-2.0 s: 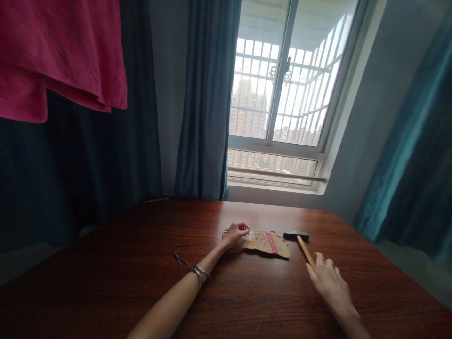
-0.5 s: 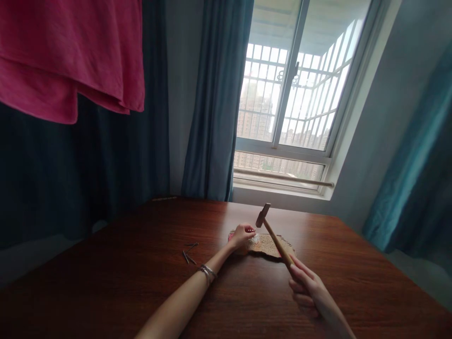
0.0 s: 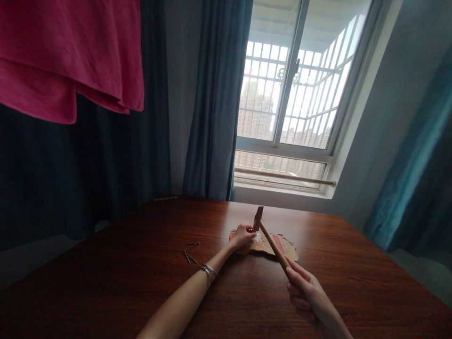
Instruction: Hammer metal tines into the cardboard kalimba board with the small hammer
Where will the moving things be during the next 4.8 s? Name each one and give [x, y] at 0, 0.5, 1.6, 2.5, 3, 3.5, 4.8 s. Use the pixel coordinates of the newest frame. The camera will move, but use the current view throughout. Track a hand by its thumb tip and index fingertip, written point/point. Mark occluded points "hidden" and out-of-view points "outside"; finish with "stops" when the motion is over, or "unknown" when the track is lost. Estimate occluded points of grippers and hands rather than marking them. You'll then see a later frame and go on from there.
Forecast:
small hammer with wooden handle: [273, 245] [275, 237] [271, 245] [282, 243] [321, 257] [319, 261] [319, 267]
right hand: [289, 267]/[285, 256] [290, 263]/[286, 252] [285, 271]/[282, 260] [298, 270]/[293, 258] [332, 282]/[332, 273] [332, 288]/[333, 284] [262, 248]/[268, 233]

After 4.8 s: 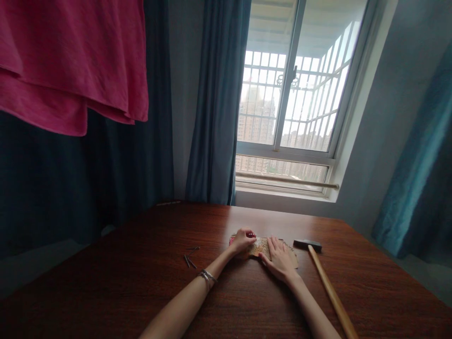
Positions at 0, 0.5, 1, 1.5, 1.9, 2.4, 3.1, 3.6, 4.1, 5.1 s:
thin metal tine: hidden hidden hidden hidden hidden [248, 241] [258, 247] [265, 239] [257, 239] [256, 239]
left hand: [255, 239]/[255, 238] [255, 232]/[255, 224] [219, 230]/[220, 229] [189, 253]/[189, 253] [192, 251]/[193, 252] [249, 242]/[248, 245] [258, 249]/[258, 251] [240, 228]/[242, 227] [246, 228]/[248, 225] [258, 238]/[257, 236]
right hand: [261, 253]/[267, 237] [262, 253]/[266, 239] [263, 255]/[267, 240] [263, 255]/[267, 241] [262, 255]/[266, 241] [265, 246]/[260, 243] [260, 248]/[255, 247] [268, 233]/[265, 232] [261, 234]/[257, 233] [259, 240]/[256, 240]

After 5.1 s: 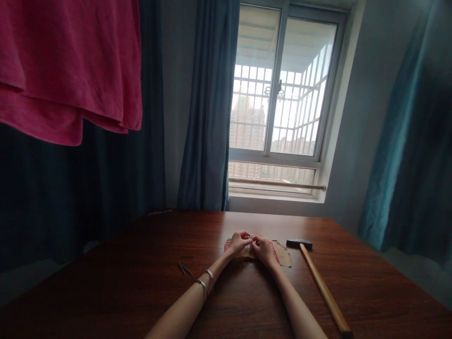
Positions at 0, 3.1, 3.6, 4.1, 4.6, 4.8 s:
small hammer with wooden handle: [313, 270] [299, 249] [270, 243] [268, 241] [266, 242] [266, 245]
right hand: [254, 242]/[251, 243] [311, 273]/[311, 280] [284, 261]/[279, 259] [281, 261]/[278, 256] [279, 261]/[276, 255] [278, 264]/[275, 258]

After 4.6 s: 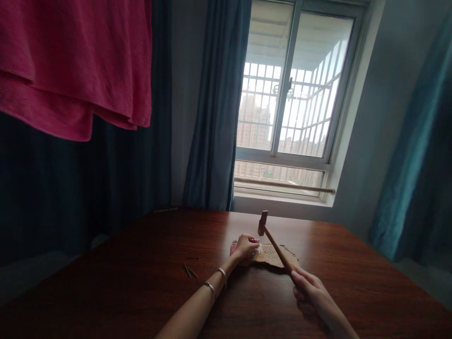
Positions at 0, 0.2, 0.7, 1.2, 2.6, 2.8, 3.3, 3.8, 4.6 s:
small hammer with wooden handle: [277, 248] [276, 251] [278, 250] [278, 254] [326, 266] [325, 267] [324, 271] [325, 271] [327, 278]
right hand: [292, 271]/[287, 263] [291, 273]/[286, 265] [292, 277]/[286, 269] [292, 278]/[286, 271] [342, 292]/[342, 286] [341, 294]/[342, 287] [341, 299]/[341, 297] [342, 304]/[344, 301] [277, 254]/[275, 248]

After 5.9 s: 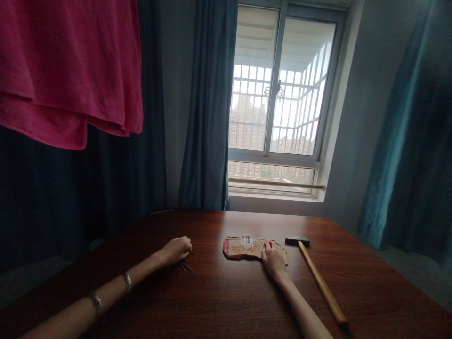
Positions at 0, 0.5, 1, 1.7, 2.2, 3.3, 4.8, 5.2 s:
thin metal tine: hidden [211, 241] [252, 244] [255, 243] [257, 238] [251, 241] stops
left hand: [189, 252]/[189, 256] [210, 243]/[210, 244] [252, 243]/[253, 245] [253, 239]/[253, 240] [236, 223]/[239, 224] unknown
right hand: [266, 250]/[264, 244] [266, 249]/[264, 241] [257, 243]/[254, 242] [258, 244]/[255, 242] [258, 234]/[257, 234] [254, 239]/[250, 239] [269, 236]/[265, 233] [308, 261]/[316, 260]

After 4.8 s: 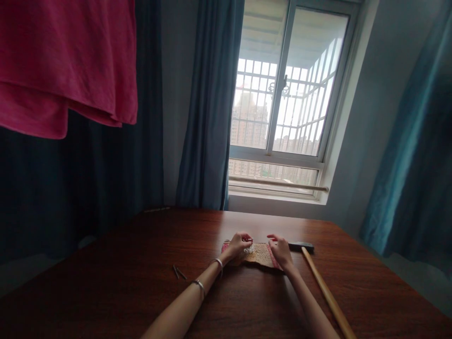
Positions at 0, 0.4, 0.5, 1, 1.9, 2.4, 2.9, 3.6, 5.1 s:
small hammer with wooden handle: [316, 274] [316, 274] [314, 269] [312, 267] [269, 249] [269, 246] [266, 252] stops
right hand: [272, 242]/[267, 238] [314, 271]/[323, 270] [318, 278]/[326, 280] [316, 277]/[316, 279] [276, 262]/[274, 255] [275, 262]/[272, 253] [272, 265]/[271, 256] stops

